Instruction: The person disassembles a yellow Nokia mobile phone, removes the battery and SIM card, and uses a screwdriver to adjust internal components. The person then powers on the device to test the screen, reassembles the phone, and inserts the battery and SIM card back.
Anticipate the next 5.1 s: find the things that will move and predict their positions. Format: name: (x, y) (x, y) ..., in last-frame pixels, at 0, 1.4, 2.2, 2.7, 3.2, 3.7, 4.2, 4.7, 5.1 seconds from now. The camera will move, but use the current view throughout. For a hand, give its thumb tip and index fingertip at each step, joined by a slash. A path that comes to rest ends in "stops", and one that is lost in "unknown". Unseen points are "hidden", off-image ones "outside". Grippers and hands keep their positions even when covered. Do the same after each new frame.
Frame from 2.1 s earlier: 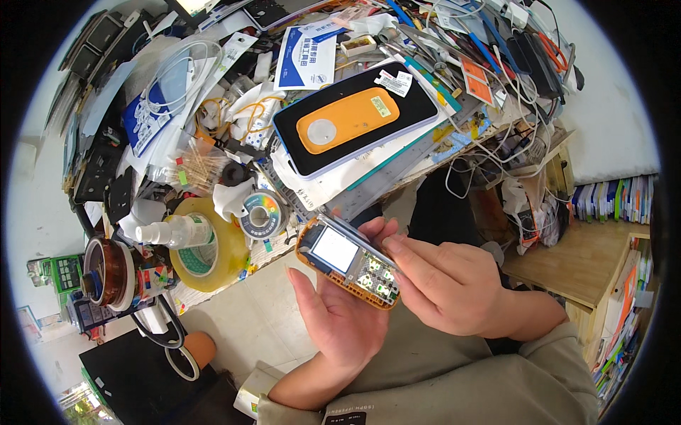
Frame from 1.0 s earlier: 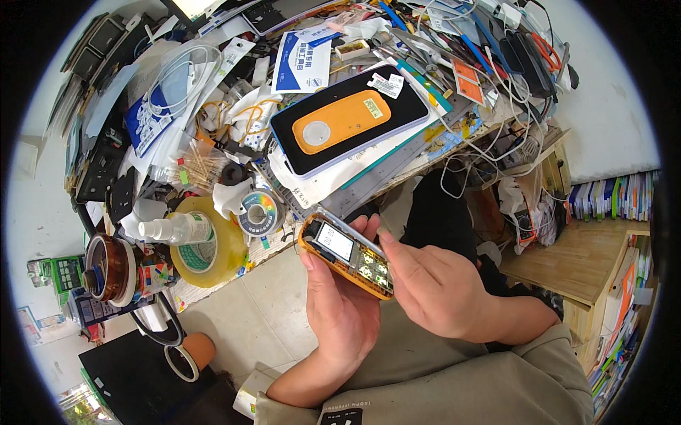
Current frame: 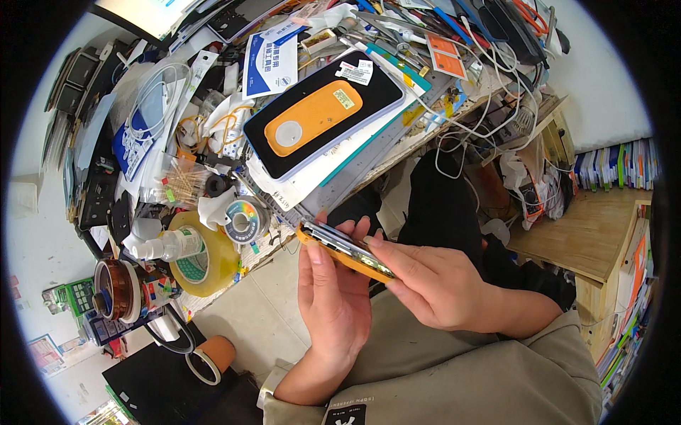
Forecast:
yellow mobile phone: (346, 251) (375, 278) (374, 274) (367, 276) (371, 260) (375, 267) (382, 267) stops
yellow phone battery: hidden (392, 288) (392, 270) hidden hidden hidden hidden hidden hidden
left hand: (312, 249)/(325, 214) (332, 288)/(337, 245) (274, 283)/(324, 230) (288, 255)/(317, 256) (284, 257)/(337, 204) (296, 248)/(345, 213) (316, 246)/(359, 218) (314, 243)/(361, 216) unknown
right hand: (394, 279)/(380, 238) (417, 300)/(404, 260) (426, 266)/(387, 285) (410, 303)/(390, 264) (430, 266)/(388, 249) (403, 300)/(380, 263) (411, 273)/(389, 274) (411, 279)/(386, 272) (414, 280)/(387, 265)

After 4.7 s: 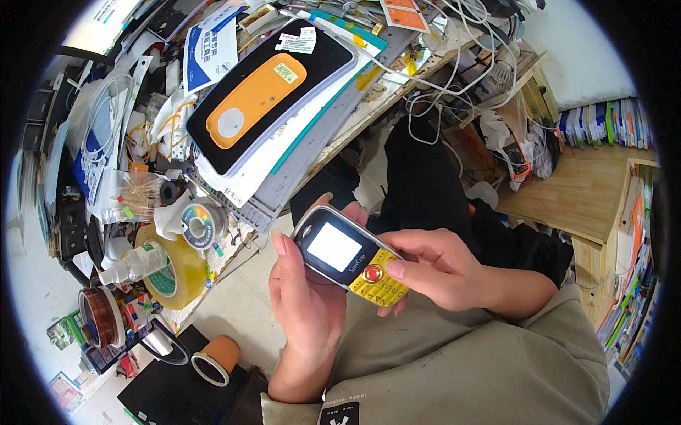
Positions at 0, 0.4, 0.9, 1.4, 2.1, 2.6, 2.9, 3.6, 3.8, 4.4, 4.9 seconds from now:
yellow mobile phone: (351, 256) (353, 256) (353, 256) (351, 256) (356, 252) (359, 243) (360, 235) (342, 251) (341, 250) (348, 250) (352, 248)
right hand: (388, 266)/(359, 259) (392, 266)/(360, 251) (393, 266)/(361, 252) (392, 267)/(360, 253) (403, 233)/(364, 263) (404, 267)/(369, 260) (399, 287)/(364, 248) (401, 266)/(357, 252) stops

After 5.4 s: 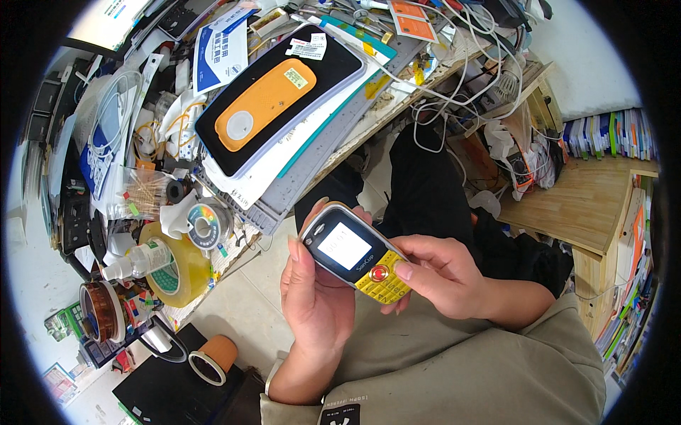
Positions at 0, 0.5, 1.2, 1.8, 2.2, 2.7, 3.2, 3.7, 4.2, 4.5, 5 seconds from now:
yellow mobile phone: (358, 253) (358, 253) (338, 277) (280, 311) (283, 315) (283, 292) (290, 266) (285, 254) (279, 250) (273, 252) (284, 250)
yellow phone battery: hidden hidden (352, 285) (292, 327) (281, 345) (255, 40) (295, 18) stops
white label sticker: (308, 47) (308, 47) (308, 47) (308, 47) (308, 47) (308, 47) (308, 47) (302, 36) (292, 288) (307, 286) (310, 286)
left hand: (288, 248)/(323, 203) (288, 247)/(324, 203) (275, 291)/(333, 223) (242, 328)/(284, 283) (251, 329)/(272, 287) (237, 311)/(274, 248) (237, 285)/(291, 222) (230, 271)/(290, 205) (226, 281)/(275, 208) (224, 285)/(262, 211) (231, 283)/(274, 217)

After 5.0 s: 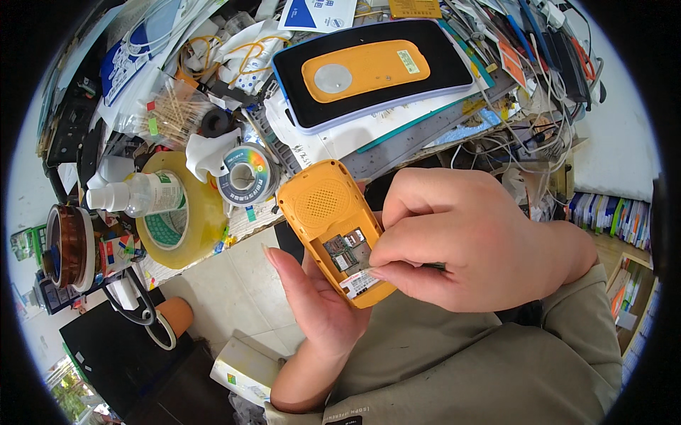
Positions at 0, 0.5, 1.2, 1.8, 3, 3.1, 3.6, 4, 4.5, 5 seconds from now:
yellow mobile phone: (335, 233) (335, 234) (340, 237) (354, 234) (341, 232) (356, 234) (357, 231) (353, 234) (344, 237) (358, 229)
yellow phone battery: (415, 7) (415, 7) (415, 7) (415, 7) (415, 7) (415, 7) (415, 7) (411, 5) outside (414, 167)
white label sticker: (360, 282) (363, 283) (371, 277) (385, 270) (360, 268) (374, 264) (372, 264) (365, 264) (358, 267) (372, 261)
left hand: (257, 255)/(331, 192) (254, 265)/(331, 200) (323, 271)/(342, 198) (375, 271)/(330, 209) (246, 278)/(327, 195) (254, 272)/(341, 198) (258, 269)/(336, 195) (261, 266)/(336, 196) (261, 261)/(333, 195) (263, 260)/(348, 186)
right hand: (391, 269)/(391, 262) (394, 266)/(398, 261) (390, 259)/(367, 163) (393, 253)/(368, 214) (405, 320)/(387, 290) (402, 341)/(385, 292) (413, 337)/(391, 294) (436, 11)/outside (445, 9)/(446, 0) (452, 159)/(421, 125)

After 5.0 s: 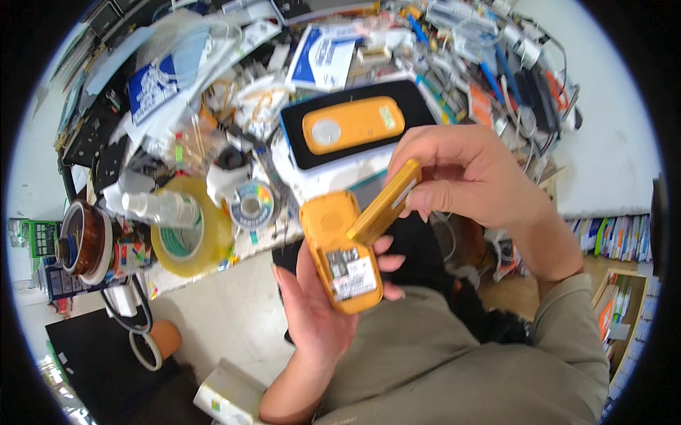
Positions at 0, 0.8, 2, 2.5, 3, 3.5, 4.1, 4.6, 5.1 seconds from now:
yellow mobile phone: (342, 252) (344, 251) (317, 259) (330, 262) (332, 260) (319, 244) (339, 240) (345, 241) (329, 250)
yellow phone battery: (384, 202) (354, 274) (324, 276) (339, 278) (340, 276) (331, 260) (353, 256) (356, 256) (344, 265)
metal precision screwdriver: hidden hidden (460, 73) (413, 81) (395, 85) (407, 96) (409, 172) (407, 190) (351, 275)
left hand: (265, 271)/(335, 219) (278, 273)/(321, 223) (281, 269)/(310, 232) (302, 269)/(325, 233) (308, 264)/(326, 231) (300, 248)/(322, 216) (335, 249)/(343, 210) (342, 251)/(349, 211) (320, 257)/(336, 229)
right hand: (409, 194)/(387, 170) (372, 261)/(348, 247) (480, 90)/(480, 85) (426, 70)/(423, 57) (405, 75)/(402, 68) (419, 81)/(415, 69) (450, 137)/(438, 118) (422, 191)/(417, 166) (355, 322)/(368, 321)

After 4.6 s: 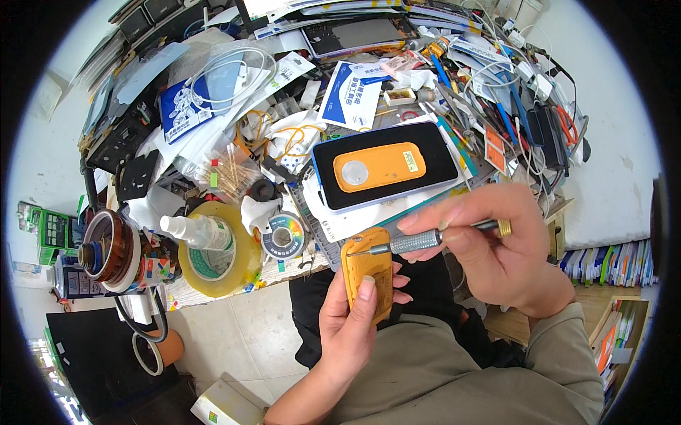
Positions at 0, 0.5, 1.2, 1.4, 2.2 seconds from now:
yellow mobile phone: (367, 275) (351, 282) (335, 282) stops
yellow phone battery: (376, 288) (365, 294) (351, 287) (346, 290) (347, 299)
metal precision screwdriver: (429, 239) (378, 308) (387, 310) (370, 294) (395, 284)
left hand: (365, 284)/(372, 248) (344, 288)/(358, 262) (299, 289)/(333, 260) (331, 297)/(302, 256) (340, 299)/(299, 258)
right hand: (441, 241)/(439, 219) (378, 346)/(392, 346) (368, 335)/(379, 304) (399, 320)/(405, 293) (405, 302)/(422, 276)

